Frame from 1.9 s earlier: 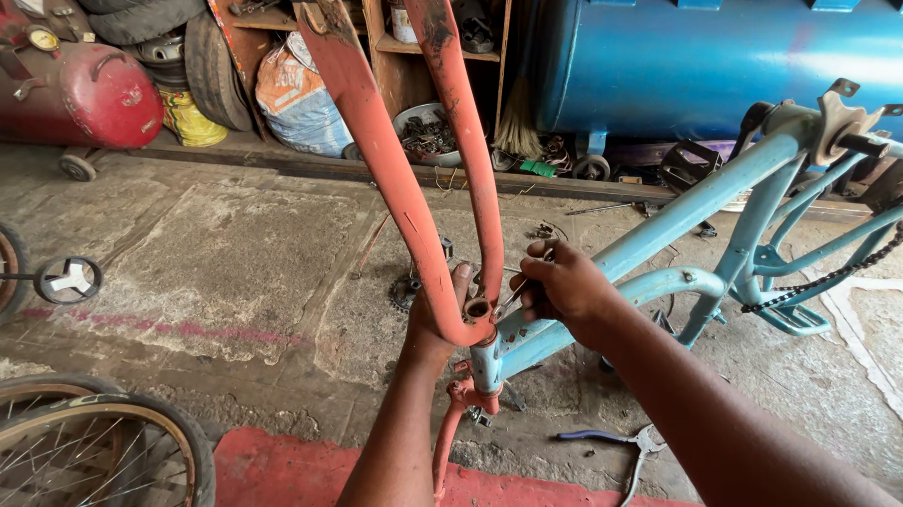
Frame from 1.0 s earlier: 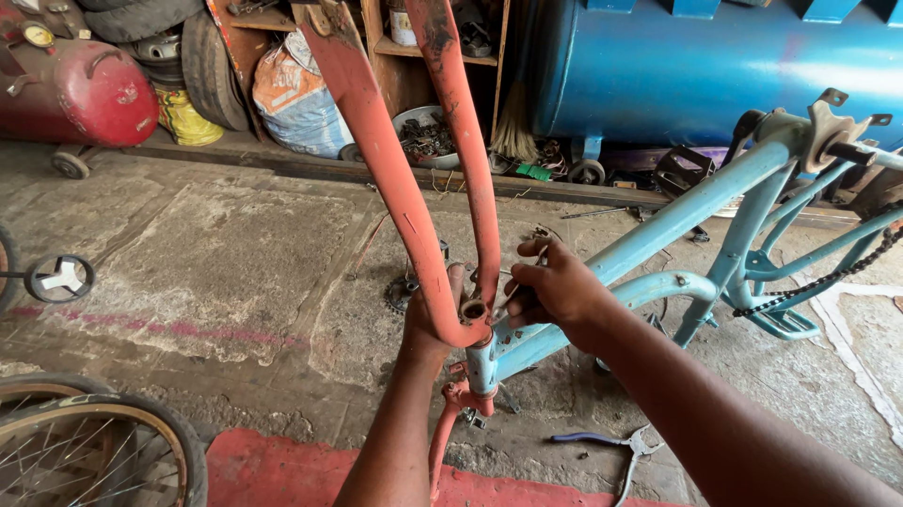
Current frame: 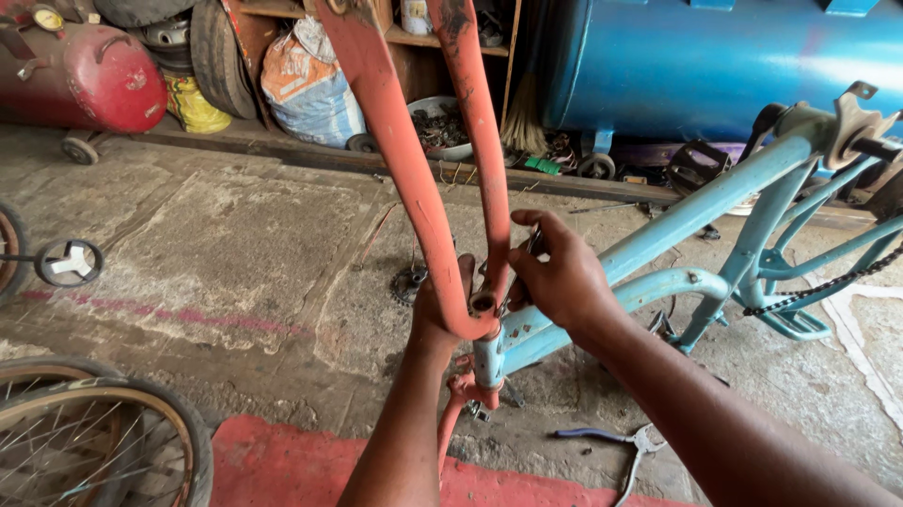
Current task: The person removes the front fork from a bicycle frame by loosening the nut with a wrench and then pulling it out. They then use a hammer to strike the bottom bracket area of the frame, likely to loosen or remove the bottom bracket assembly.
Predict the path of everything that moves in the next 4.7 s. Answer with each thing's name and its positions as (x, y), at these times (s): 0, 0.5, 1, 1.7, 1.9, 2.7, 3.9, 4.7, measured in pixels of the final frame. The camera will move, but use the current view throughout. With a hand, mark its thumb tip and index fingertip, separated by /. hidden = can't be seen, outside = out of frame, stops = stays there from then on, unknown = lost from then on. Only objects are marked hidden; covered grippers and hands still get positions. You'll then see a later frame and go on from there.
small silver wrench: (522, 270) (512, 283) (479, 316) (518, 334) (521, 333) (532, 277) (509, 347) (540, 277)
right hand: (515, 253)/(516, 221) (506, 265)/(505, 233) (485, 340)/(483, 318) (523, 368)/(527, 354) (545, 364)/(547, 349) (545, 240)/(539, 249) (526, 418)/(503, 403) (558, 242)/(550, 247)

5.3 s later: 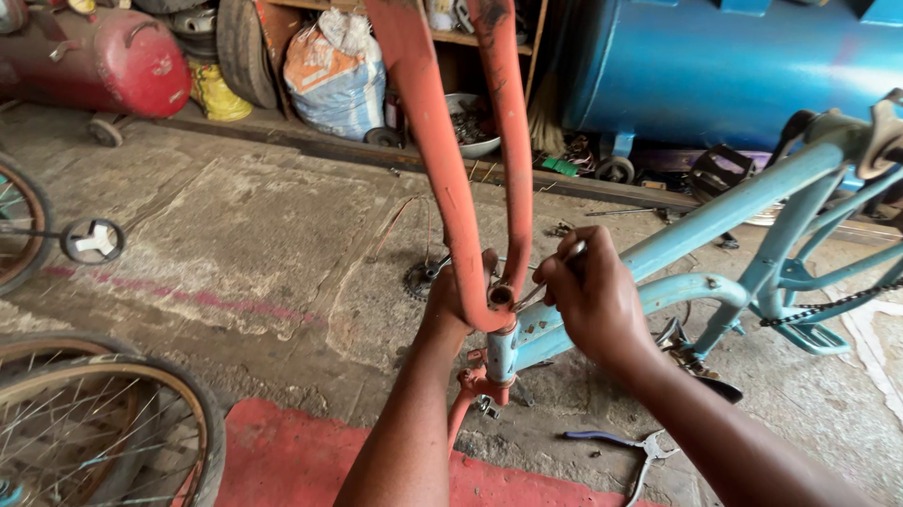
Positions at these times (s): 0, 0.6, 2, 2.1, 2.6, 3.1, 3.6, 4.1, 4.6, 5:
small silver wrench: (550, 279) (535, 331) (533, 274) (494, 341) (554, 297) (522, 332) (555, 464) stops
small metal nut: hidden hidden hidden hidden hidden hidden (519, 306) (512, 307) (516, 305) (581, 283)
left hand: (500, 252)/(499, 274) (497, 252)/(496, 276) (495, 254)/(493, 284) (494, 253)/(492, 285) (496, 255)/(492, 280) (494, 258)/(490, 276) (498, 255)/(496, 278) (493, 254)/(492, 279) (492, 256)/(495, 270) (361, 242)/(385, 259)
right hand: (550, 262)/(563, 254) (573, 407)/(547, 382) (517, 275)/(537, 272) (486, 382)/(495, 354) (584, 292)/(584, 289) (556, 374)/(529, 381) (540, 300)/(542, 295) (513, 310)/(528, 307) (517, 302)/(515, 306) (585, 282)/(575, 280)

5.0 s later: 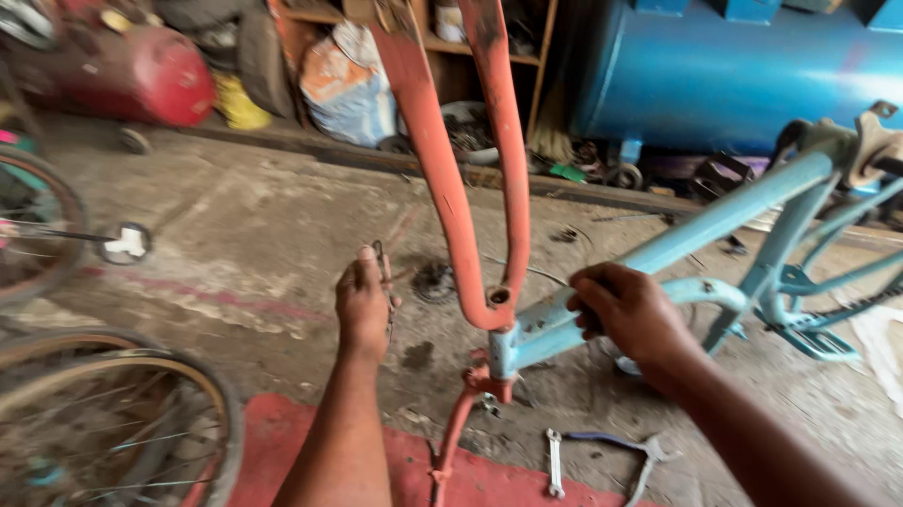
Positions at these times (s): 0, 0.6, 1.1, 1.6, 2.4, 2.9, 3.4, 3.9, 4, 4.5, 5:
metal brake caliper: (384, 282) (371, 246) (470, 249) (462, 238) (501, 246) (521, 246) (612, 409) (530, 381) (528, 379) hidden hidden
small metal nut: (576, 286) (571, 233) (594, 278) (569, 271) (594, 284) hidden hidden hidden hidden hidden hidden
left hand: (370, 246)/(392, 262) (425, 288)/(422, 247) (531, 297)/(506, 264) (516, 281)/(494, 257) (543, 297)/(523, 285) (578, 310)/(548, 290) (473, 314)/(450, 292) (467, 343)/(442, 324) (452, 351)/(428, 329) (436, 356)/(414, 331) (409, 324)/(386, 291)
right hand: (579, 285)/(571, 284) (585, 256)/(566, 259) (609, 290)/(576, 259) (583, 280)/(556, 262) (598, 257)/(579, 297) (592, 272)/(594, 303) (584, 377)/(592, 386) (517, 376)/(521, 358) (507, 388)/(526, 369) (461, 387)/(526, 366) (525, 407)/(539, 397)

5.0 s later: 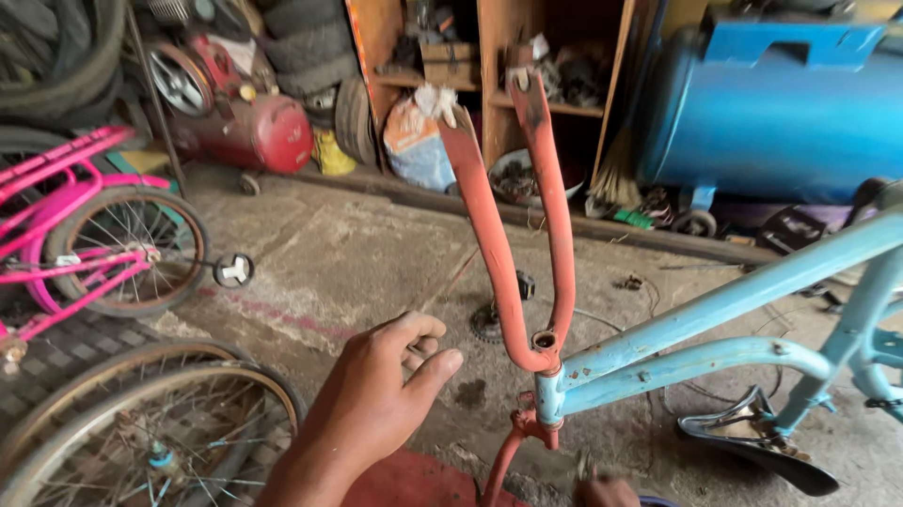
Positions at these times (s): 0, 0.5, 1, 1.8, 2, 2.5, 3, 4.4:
light blue bicycle frame with orange fork: (734, 299) (734, 299) (728, 303) (701, 296) (678, 297) (672, 297) (672, 310) (689, 312)
blue-handled pliers: (656, 501) (656, 501) (656, 501) (656, 501) (656, 501) (656, 501) (656, 501) outside
left hand: (455, 359)/(437, 329) (444, 357)/(429, 322) (531, 284)/(482, 256) (501, 265)/(504, 275) (479, 263)/(479, 273) (478, 261)/(470, 266) (501, 268)/(480, 261) (513, 278)/(510, 313)
right hand: (575, 457)/(591, 449) (418, 366)/(416, 346) (685, 322)/(682, 329) (749, 284)/(732, 285) (727, 297)/(710, 292) (555, 415)/(567, 391) (472, 402)/(484, 377) (697, 498)/(715, 503)

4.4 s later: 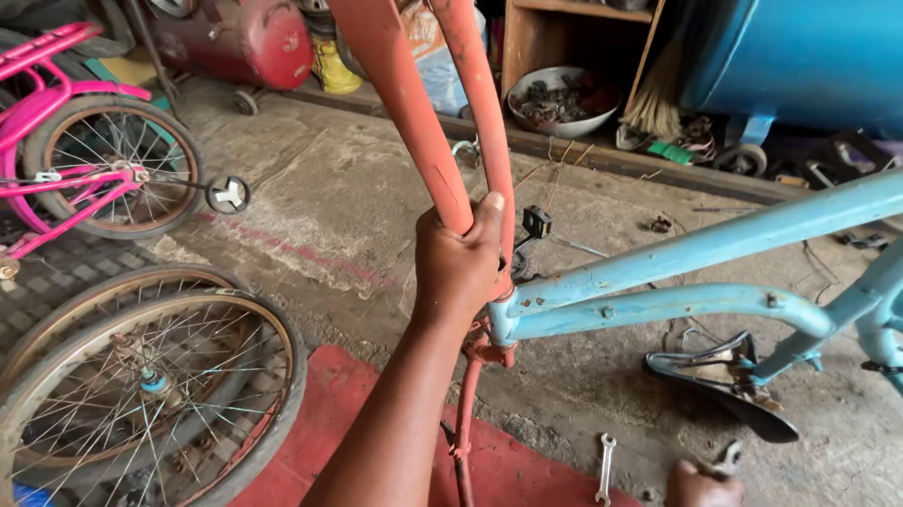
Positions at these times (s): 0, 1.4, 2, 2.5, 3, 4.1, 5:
light blue bicycle frame with orange fork: (705, 249) (649, 241) (594, 237) (602, 241) (591, 249) (578, 248) (572, 251)
blue-handled pliers: (722, 465) (593, 332) (581, 330) (514, 344) (527, 335) hidden (507, 334)
left hand: (497, 200)/(492, 240) (459, 202)/(499, 253) (421, 198)/(470, 240) (419, 197)/(468, 240) (409, 203)/(455, 256) (410, 196)/(457, 247) (407, 198)/(457, 247)
right hand: (685, 439)/(704, 445) (582, 333)/(586, 326) (582, 321)/(572, 325) (531, 360)/(524, 332) (534, 338)/(526, 333) (536, 329)/(535, 328) (506, 331)/(511, 337)

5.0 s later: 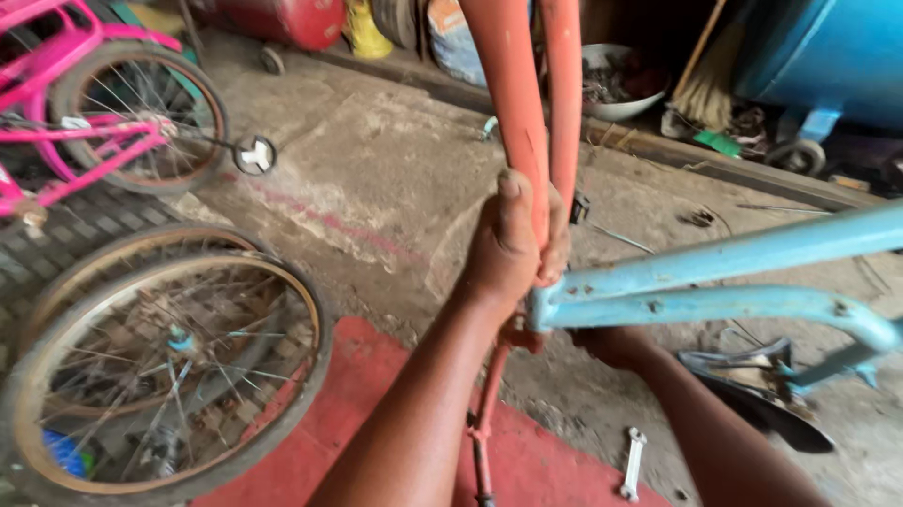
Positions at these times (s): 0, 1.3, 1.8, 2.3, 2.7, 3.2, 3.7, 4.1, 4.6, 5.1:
light blue bicycle frame with orange fork: (727, 259) outside outside (822, 243) (743, 255) (515, 301) (518, 302) (527, 293) (598, 269) (590, 277)
blue-handled pliers: (581, 337) (575, 401) (631, 447) hidden hidden hidden hidden hidden hidden hidden
left hand: (511, 179)/(547, 239) (585, 143)/(615, 212) (636, 115)/(609, 170) (561, 113)/(539, 165) (451, 102)/(440, 150) (138, 200)/(142, 218) (224, 166)/(82, 142) (682, 183)/(681, 169) (654, 186)/(669, 187) (634, 189)/(659, 184)
right hand: (557, 328)/(560, 334) (624, 413)/(608, 406) (660, 448)/(656, 434) outside/(873, 200) (877, 194)/(813, 213) (601, 274)/(597, 265) (854, 289)/(832, 312) (865, 279)/(859, 299) (834, 334)/(862, 336) (829, 326)/(865, 309)

